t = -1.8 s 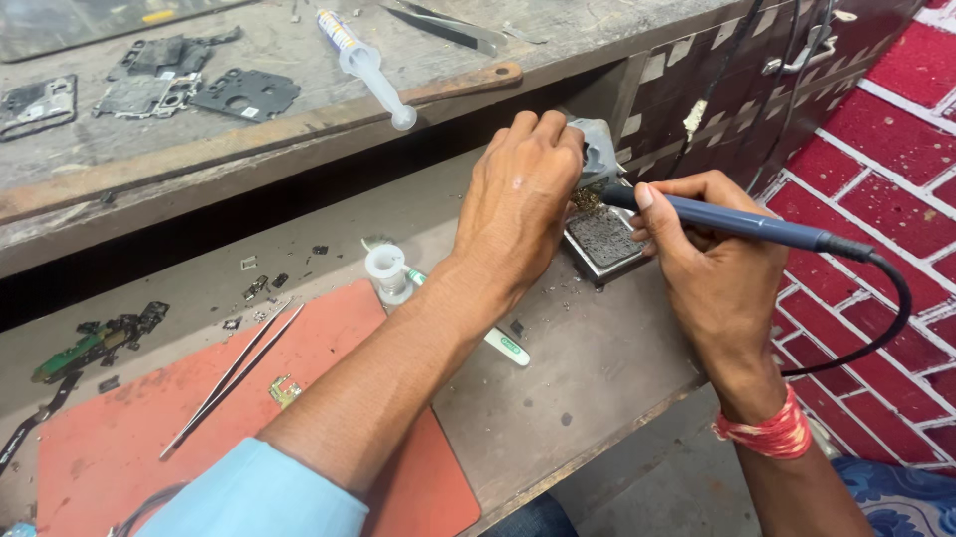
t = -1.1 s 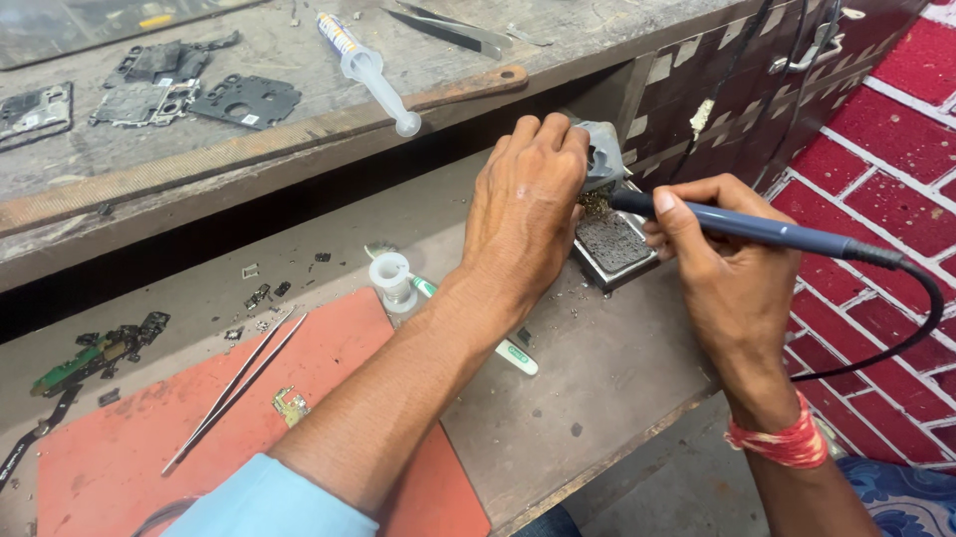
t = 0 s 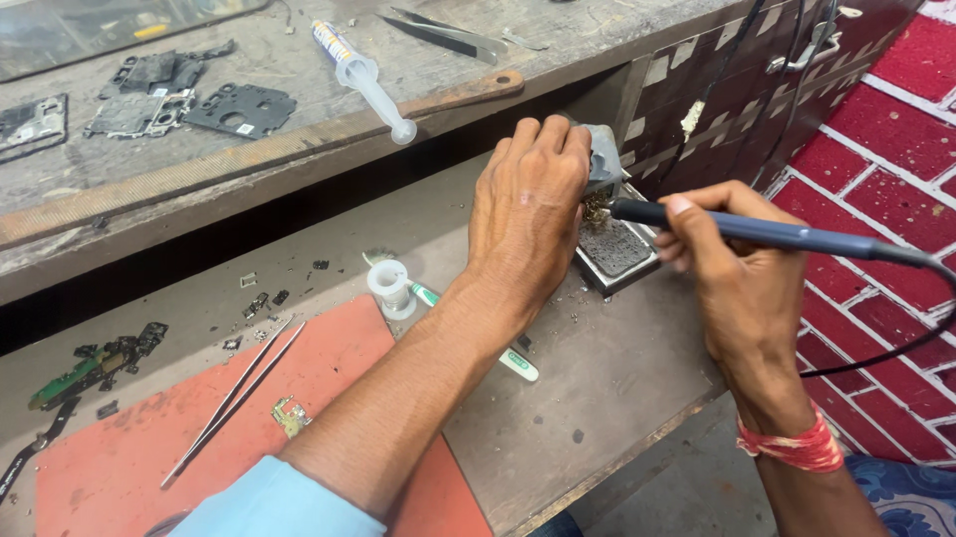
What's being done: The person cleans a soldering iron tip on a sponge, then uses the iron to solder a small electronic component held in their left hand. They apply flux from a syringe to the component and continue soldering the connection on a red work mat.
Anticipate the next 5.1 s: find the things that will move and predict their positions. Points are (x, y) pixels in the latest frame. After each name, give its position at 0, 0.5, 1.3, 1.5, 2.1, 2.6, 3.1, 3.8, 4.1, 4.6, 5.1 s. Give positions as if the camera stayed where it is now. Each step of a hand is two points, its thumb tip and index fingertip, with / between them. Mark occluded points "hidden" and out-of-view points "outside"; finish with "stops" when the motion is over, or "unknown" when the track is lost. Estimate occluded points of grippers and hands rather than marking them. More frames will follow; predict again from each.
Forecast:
blue soldering iron: (744, 227) (759, 231) (744, 228) (779, 226) (816, 230) (796, 259) (661, 311) (471, 374) (470, 379) (458, 388) (436, 410)
tiny electronic component: hidden hidden hidden hidden hidden hidden hidden (248, 466) (258, 468) (275, 471) (296, 476)
left hand: (562, 202)/(579, 148) (560, 197)/(577, 150) (559, 188)/(577, 148) (558, 192)/(577, 154) (562, 213)/(573, 154) (438, 253)/(488, 205) (252, 272)/(244, 275) (232, 488)/(231, 467) (237, 493)/(234, 472) (251, 487)/(245, 480) (286, 498)/(282, 493)
right hand: (679, 203)/(667, 208) (699, 200)/(682, 207) (684, 205)/(671, 204) (724, 195)/(700, 200) (780, 202)/(757, 224) (762, 233)/(728, 243) (628, 286)/(598, 294) (406, 369)/(391, 364) (407, 369)/(388, 358) (402, 374)/(371, 360) (350, 474)/(344, 391)

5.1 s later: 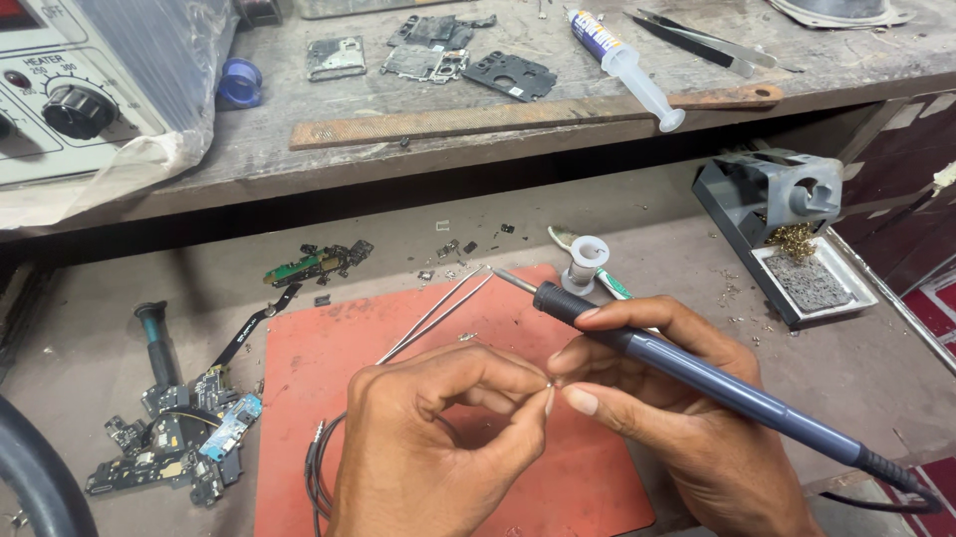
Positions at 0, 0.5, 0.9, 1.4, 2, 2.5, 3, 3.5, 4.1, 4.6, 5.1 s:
tiny electronic component: (550, 385) (557, 387) (561, 402) (561, 397) (545, 388) (551, 388) (546, 389) (535, 383) (545, 387) (537, 386) (546, 384)
left hand: (538, 401)/(539, 395) (540, 400)/(539, 382) (534, 409)/(543, 397) (528, 410)/(497, 367) (541, 387)/(497, 423) (547, 390)/(507, 403) (532, 396)/(442, 358) stops
right hand: (584, 401)/(585, 329) (586, 391)/(587, 326) (589, 400)/(591, 330) (585, 403)/(590, 329) (584, 399)/(593, 311) (580, 393)/(583, 319) (578, 398)/(585, 322) stops

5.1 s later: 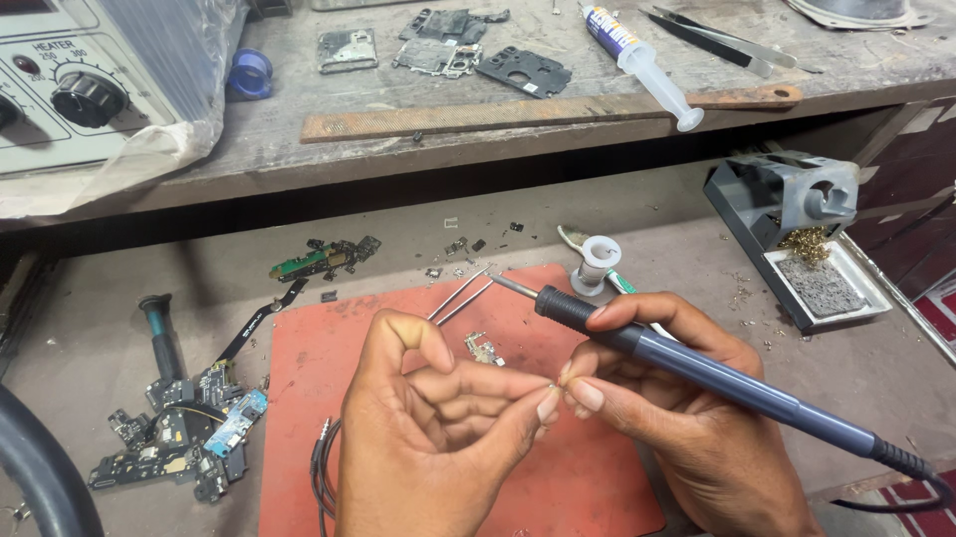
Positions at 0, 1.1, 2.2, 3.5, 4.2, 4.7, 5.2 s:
blue soldering iron: (693, 367) (691, 362) (890, 310) (910, 306) (913, 329) (921, 318) (906, 316)
tiny electronic component: (556, 385) hidden hidden hidden (532, 314) hidden hidden
left hand: (535, 395)/(450, 361) (539, 400)/(462, 349) (548, 370)/(546, 338) (522, 334)/(525, 316) (518, 334)/(521, 315) (520, 336)/(523, 319) (524, 339)/(527, 322)
right hand: (590, 394)/(595, 328) (592, 388)/(592, 330) (835, 277)/(797, 257) (874, 264)/(859, 310) (874, 307)/(824, 299) (890, 294)/(833, 303) (896, 291)/(833, 304)

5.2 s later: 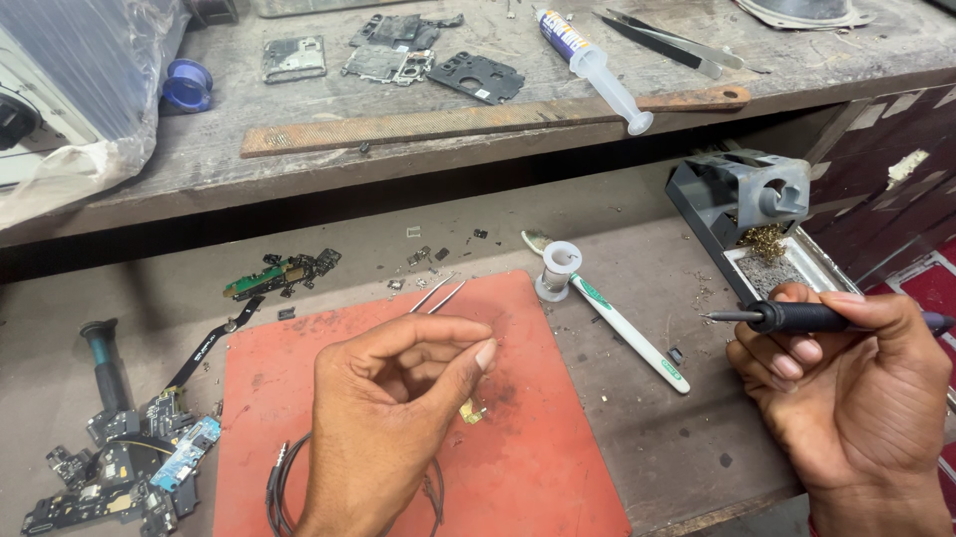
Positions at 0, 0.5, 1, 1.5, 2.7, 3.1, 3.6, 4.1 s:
blue soldering iron: (859, 319) (875, 321) outside outside (946, 259) (791, 317) (810, 327) (844, 309)
left hand: (484, 357)/(487, 339) (483, 358)/(486, 340) (509, 359)/(514, 339) (516, 362)/(522, 346) (489, 356)/(495, 334) (441, 351)/(445, 324) (469, 353)/(495, 281) (512, 333)/(549, 264)
right hand: (849, 295)/(790, 309) (835, 297)/(798, 298) (923, 271)/(923, 268) (870, 245)/(878, 233) (860, 252)/(855, 242) (689, 326)/(683, 302) (721, 319)/(726, 296) (782, 296)/(767, 292)

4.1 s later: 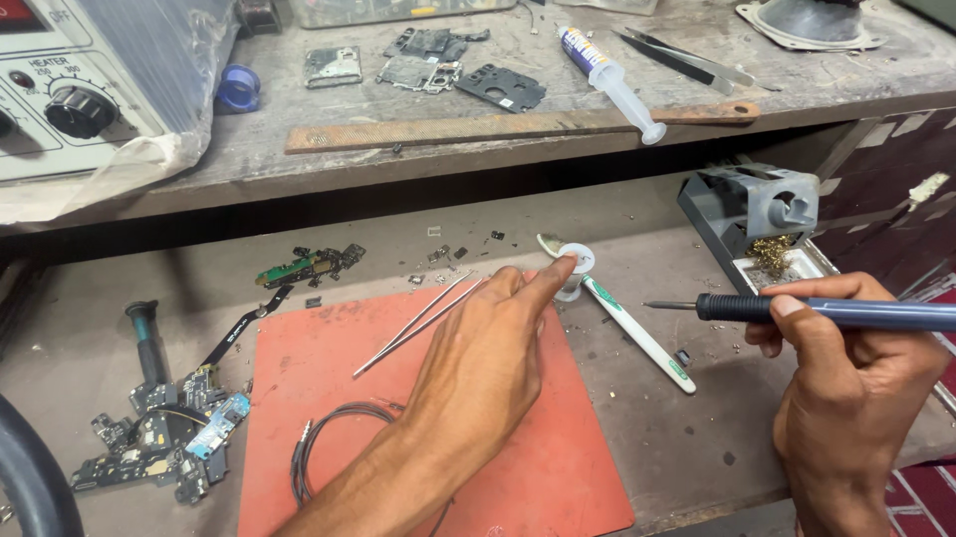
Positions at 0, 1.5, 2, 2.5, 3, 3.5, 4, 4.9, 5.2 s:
blue soldering iron: (851, 313) (838, 304) (835, 303) (830, 303) (829, 305) (830, 306) (845, 311) (836, 312) (833, 312)
right hand: (791, 300)/(776, 295) (773, 276)/(762, 295) (768, 277)/(759, 294) (764, 279)/(754, 296) (761, 281)/(752, 298) (763, 283)/(754, 300) (787, 295)/(778, 299) (774, 297)/(762, 299) (771, 299)/(759, 301)

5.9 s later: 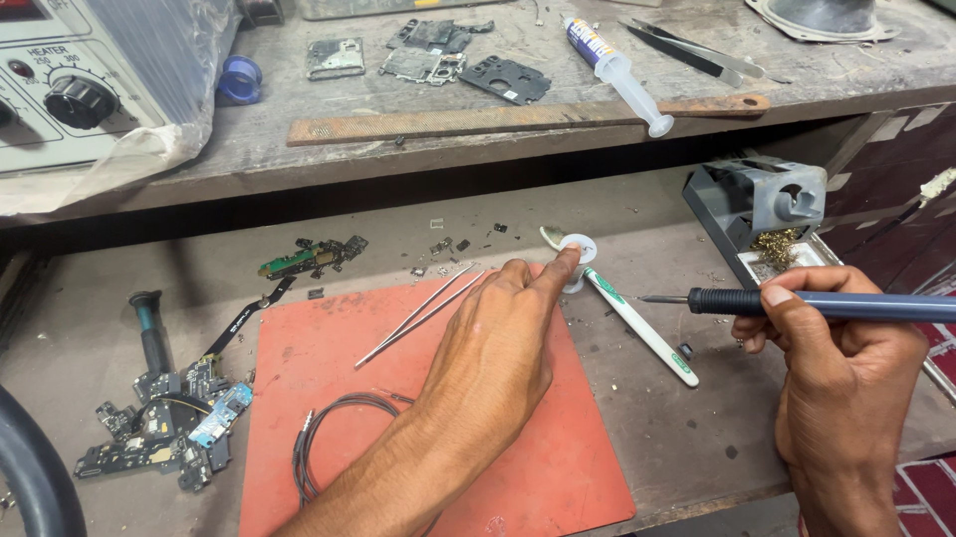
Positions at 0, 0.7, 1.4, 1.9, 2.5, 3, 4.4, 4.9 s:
blue soldering iron: (842, 306) (841, 305) (841, 304) (843, 305) (871, 300) (834, 301) (666, 357) (661, 372)
left hand: (518, 337)/(568, 247) (518, 338)/(568, 247) (518, 337)/(568, 247) (520, 337)/(567, 249) (526, 331)/(575, 254) (535, 326)/(563, 275) (436, 376)/(439, 357) (439, 373)/(441, 353)
right hand: (778, 293)/(769, 287) (775, 291)/(768, 288) (778, 290)/(767, 295) (778, 290)/(770, 287) (837, 283)/(796, 300) (823, 279)/(800, 308) (595, 365)/(591, 340) (588, 381)/(587, 357)

